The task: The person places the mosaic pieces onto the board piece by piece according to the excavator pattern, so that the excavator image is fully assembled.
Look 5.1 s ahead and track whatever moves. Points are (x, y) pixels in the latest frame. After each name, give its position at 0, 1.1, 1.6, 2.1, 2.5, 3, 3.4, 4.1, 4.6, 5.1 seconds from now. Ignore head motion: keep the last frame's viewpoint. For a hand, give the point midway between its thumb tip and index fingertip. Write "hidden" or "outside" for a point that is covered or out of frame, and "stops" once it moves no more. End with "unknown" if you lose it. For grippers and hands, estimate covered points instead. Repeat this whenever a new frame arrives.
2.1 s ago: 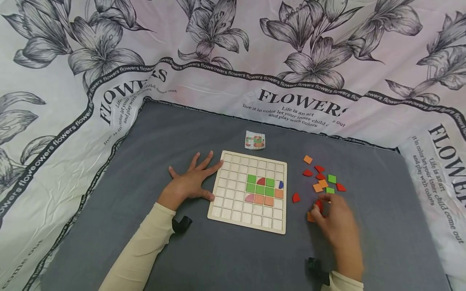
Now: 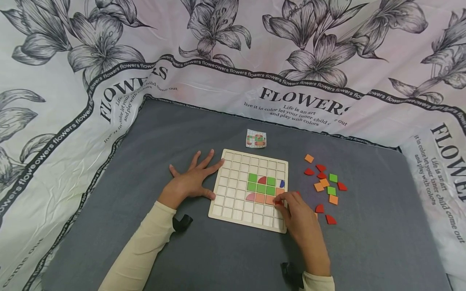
red quarter-circle tile: (297, 194) (297, 194) (297, 196) (293, 194) (275, 196) (257, 201) (251, 205) stops
right hand: (279, 203) (301, 196) (300, 194) (297, 194) (278, 197) (260, 203) (254, 207) stops

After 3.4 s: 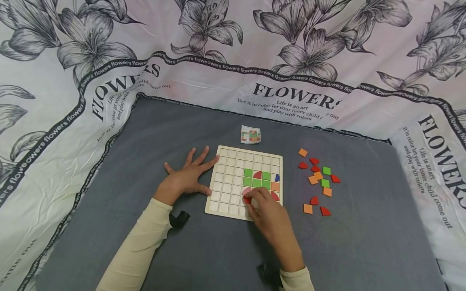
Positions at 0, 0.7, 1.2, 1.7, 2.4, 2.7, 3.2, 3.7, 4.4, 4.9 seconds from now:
right hand: (250, 201) (247, 203) (248, 202) (250, 202) (268, 196) (286, 196) (309, 201) (306, 206) stops

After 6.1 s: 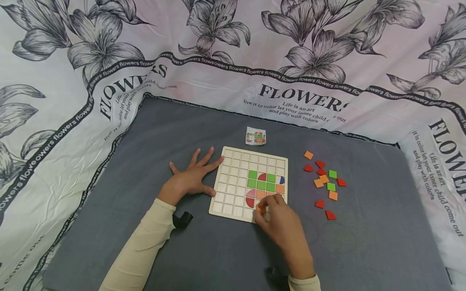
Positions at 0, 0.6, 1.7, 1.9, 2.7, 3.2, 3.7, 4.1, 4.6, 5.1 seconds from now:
orange square tile: (319, 183) (319, 183) (319, 183) (319, 183) (319, 183) (319, 183) (317, 182) (297, 184) (275, 204) (269, 207)
right hand: (264, 210) (263, 212) (263, 207) (262, 207) (306, 186) (322, 183) (318, 183) (301, 184) (278, 205) (272, 211)

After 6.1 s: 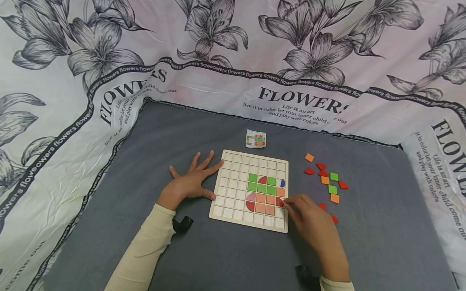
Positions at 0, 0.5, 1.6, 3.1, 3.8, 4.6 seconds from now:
red quarter-circle tile: (323, 207) (322, 209) (298, 211) (279, 211) stops
right hand: (288, 206) (323, 209) (302, 209) (284, 208) (294, 200) (329, 176)

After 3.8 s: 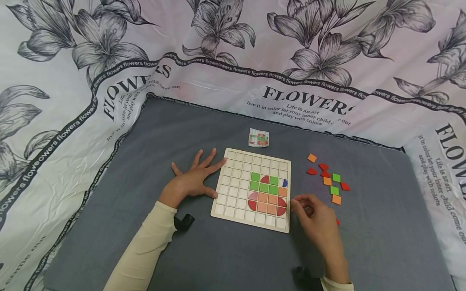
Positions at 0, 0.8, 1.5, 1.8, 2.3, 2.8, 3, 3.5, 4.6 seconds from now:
red quarter-circle tile: (312, 171) (312, 171) (312, 171) (312, 171) (310, 171) (307, 170) (305, 171) (302, 172) (257, 166)
right hand: (297, 200) (332, 177) (325, 176) (323, 174) (312, 172) (309, 170) (308, 171) (303, 175) (260, 167)

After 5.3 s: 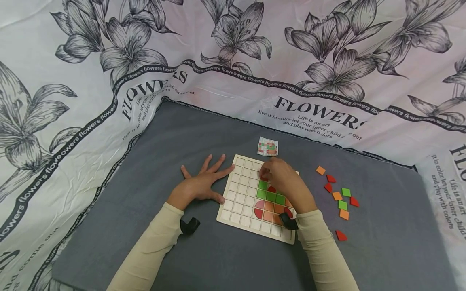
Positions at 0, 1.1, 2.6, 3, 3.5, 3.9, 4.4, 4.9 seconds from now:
orange square tile: (344, 214) hidden (316, 204) (293, 184) (275, 178) stops
right hand: (265, 176) (322, 185) (318, 203) (293, 184) (277, 177) (274, 179) (279, 178) (318, 177)

